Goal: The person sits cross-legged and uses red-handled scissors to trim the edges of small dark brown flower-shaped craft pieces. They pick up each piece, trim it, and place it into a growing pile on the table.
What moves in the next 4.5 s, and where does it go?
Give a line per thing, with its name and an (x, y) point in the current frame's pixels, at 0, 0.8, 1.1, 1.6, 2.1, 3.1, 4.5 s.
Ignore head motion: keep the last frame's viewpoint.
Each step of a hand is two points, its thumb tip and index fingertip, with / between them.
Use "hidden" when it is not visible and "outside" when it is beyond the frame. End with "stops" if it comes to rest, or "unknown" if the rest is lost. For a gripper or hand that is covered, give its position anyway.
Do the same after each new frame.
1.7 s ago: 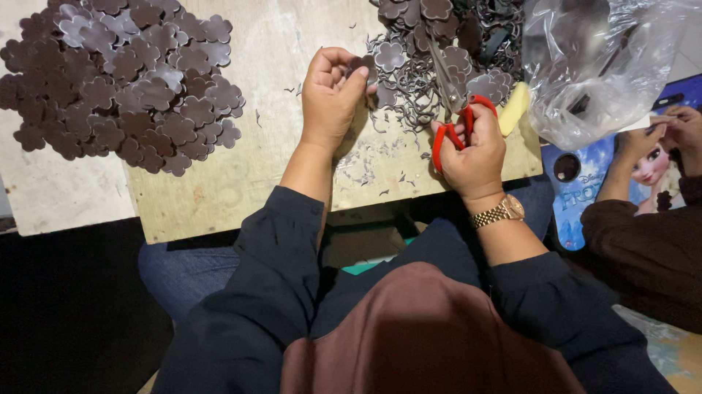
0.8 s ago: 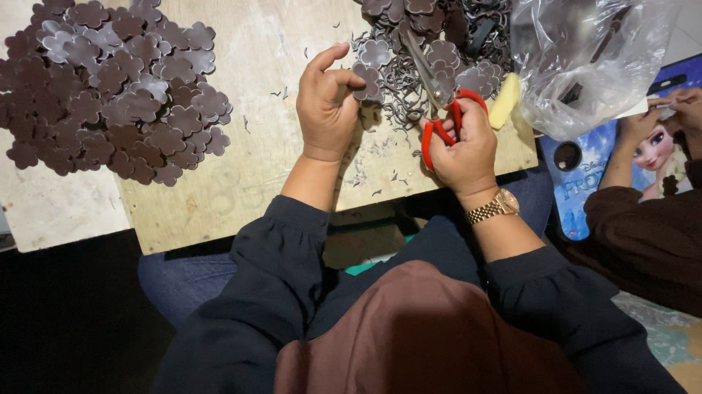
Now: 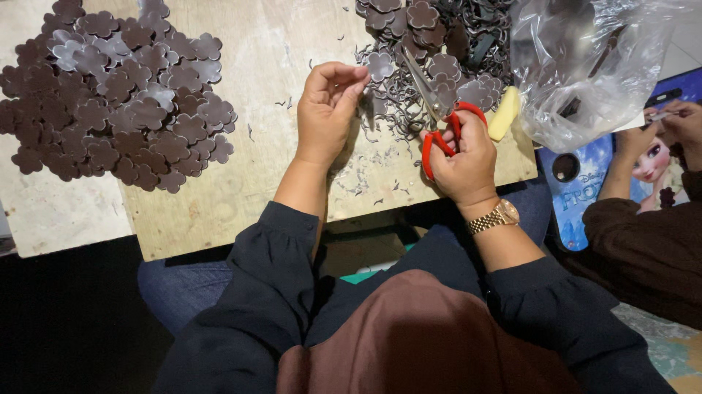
red-handled scissors: (440, 118) (439, 119) (439, 118) (439, 119) (440, 117) (458, 131) (435, 230)
brown flower-shaped piece: (363, 83) (366, 107) (365, 101) (350, 97) (363, 99) (404, 131) (355, 181)
left hand: (358, 84)/(353, 68) (374, 120)/(357, 99) (376, 114)/(354, 92) (372, 108)/(343, 90) (352, 101)/(355, 89) (408, 144)/(393, 116) (351, 196)/(347, 183)
right hand: (424, 136)/(448, 116) (424, 137)/(449, 115) (423, 137)/(447, 114) (423, 136)/(447, 114) (423, 136)/(445, 116) (428, 141)/(456, 116) (436, 288)/(386, 218)

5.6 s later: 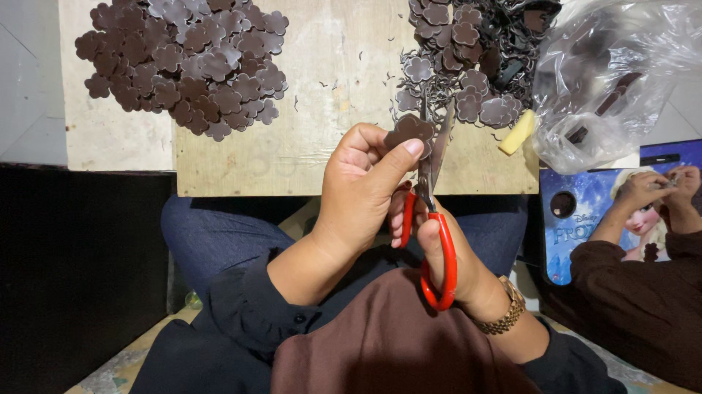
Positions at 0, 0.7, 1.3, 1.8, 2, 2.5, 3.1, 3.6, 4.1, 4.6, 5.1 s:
brown flower-shaped piece: (410, 137) (405, 138) (399, 137) (397, 138) (401, 142) (401, 142) (408, 156) (411, 165) (410, 162) (420, 164) (421, 162)
left hand: (411, 145)/(395, 150) (406, 148)/(394, 147) (403, 148)/(389, 143) (399, 149)/(388, 141) (402, 152)/(389, 145) (403, 150)/(391, 145) (405, 160)/(402, 157) (411, 161)/(411, 161) (409, 159)/(409, 155) (417, 162)/(409, 166) (417, 158)/(407, 163)
right hand: (434, 228)/(392, 212) (428, 220)/(400, 229) (429, 221)/(411, 234) (427, 223)/(406, 233) (428, 227)/(404, 228) (426, 223)/(408, 231) (436, 236)/(399, 225) (439, 235)/(397, 228) (435, 226)/(403, 228) (438, 234)/(402, 224) (434, 220)/(408, 225)

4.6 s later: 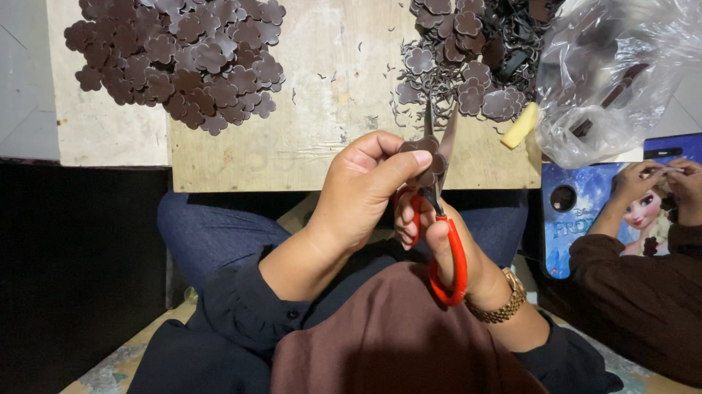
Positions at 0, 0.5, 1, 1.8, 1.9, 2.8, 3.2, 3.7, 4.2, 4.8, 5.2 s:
red-handled scissors: (433, 197) (433, 194) (428, 194) (423, 196) stops
brown flower-shaped piece: (422, 159) (423, 157) (413, 155) (397, 148) (396, 147) (386, 135) (389, 138) (390, 128) (391, 139) (389, 134) (389, 133)
left hand: (420, 157)/(411, 162) (420, 153)/(409, 158) (408, 148)/(408, 151) (397, 142)/(400, 144) (397, 141)/(398, 142) (394, 137)/(388, 134) (397, 141)/(393, 140) (392, 138)/(385, 125) (398, 150)/(393, 135) (395, 144)/(383, 126) (392, 141)/(377, 121)
right hand: (441, 231)/(404, 221) (436, 216)/(410, 221) (433, 218)/(409, 225) (426, 219)/(412, 230) (425, 220)/(413, 231) (425, 216)/(412, 229) (426, 212)/(411, 229) (426, 212)/(413, 230) (425, 220)/(408, 230) stops

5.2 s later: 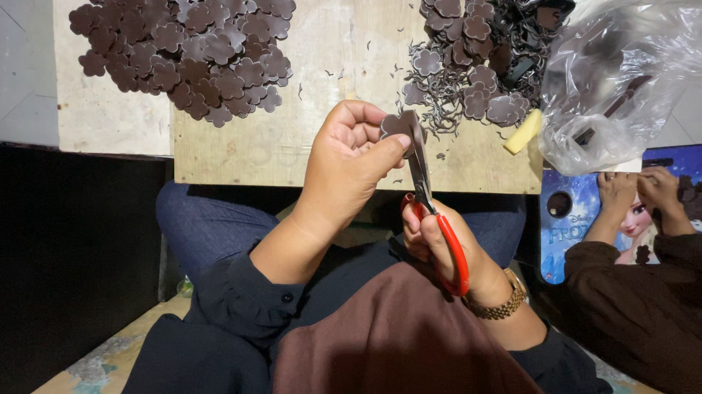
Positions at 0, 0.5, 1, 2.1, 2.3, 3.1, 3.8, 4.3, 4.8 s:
brown flower-shaped piece: (398, 131) (404, 134) (404, 132) (413, 151) (414, 153) (419, 158) (418, 155) (411, 152) (402, 147)
left hand: (401, 139)/(386, 119) (405, 146)/(389, 118) (406, 140)/(394, 124) (415, 153)/(413, 147) (416, 156)/(413, 151) (421, 156)/(420, 152) (417, 154)/(414, 153) (410, 148)/(411, 148) (402, 143)/(404, 147)
right hand: (428, 219)/(413, 232) (429, 216)/(410, 224) (427, 214)/(409, 223) (440, 228)/(401, 222) (441, 230)/(399, 223) (442, 222)/(404, 222) (438, 211)/(412, 221) (434, 210)/(415, 223) (433, 211)/(418, 225)

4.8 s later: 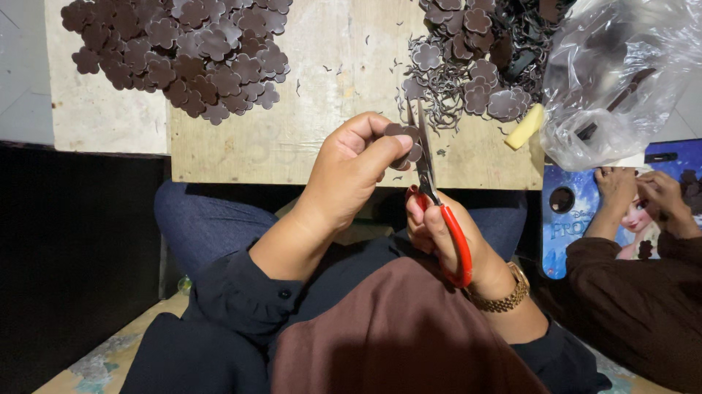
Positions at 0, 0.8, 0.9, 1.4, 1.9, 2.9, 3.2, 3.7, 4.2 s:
brown flower-shaped piece: (401, 144) (391, 134) (390, 133) (388, 131) (397, 137) stops
left hand: (402, 140)/(404, 144) (395, 135)/(393, 135) (395, 134)/(392, 134) (395, 135)/(388, 131) (405, 145)/(396, 139) (403, 157)/(389, 129) (409, 158)/(392, 130) (408, 156)/(387, 131) (403, 157)/(381, 127)
right hand: (433, 209)/(419, 223) (424, 211)/(413, 225) (422, 213)/(411, 224) (414, 212)/(408, 226) (429, 209)/(412, 222) (436, 228)/(401, 226) (436, 231)/(401, 225) (432, 226)/(405, 229) (431, 223)/(412, 231)

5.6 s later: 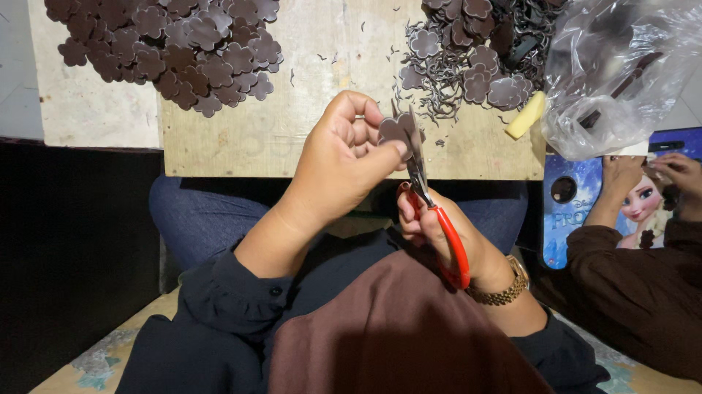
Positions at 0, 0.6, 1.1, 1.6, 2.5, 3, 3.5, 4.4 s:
red-handled scissors: (420, 189) (422, 192) (430, 193) (434, 194) (431, 193) (428, 192) (426, 188) (422, 192)
brown flower-shaped piece: (396, 134) (404, 148) (415, 150) (420, 162) (421, 165) (414, 159) (407, 154) (398, 148)
left hand: (399, 148)/(380, 124) (407, 160)/(401, 148) (415, 152)/(409, 149) (418, 165)/(412, 162) (420, 162)/(413, 165) (412, 156)/(414, 160) (407, 148)/(411, 151) (407, 146)/(404, 149)
right hand: (432, 215)/(409, 220) (437, 227)/(395, 219) (452, 227)/(390, 215) (458, 225)/(396, 197) (448, 222)/(409, 222) (448, 216)/(407, 220) (436, 211)/(415, 223) (435, 222)/(395, 215)

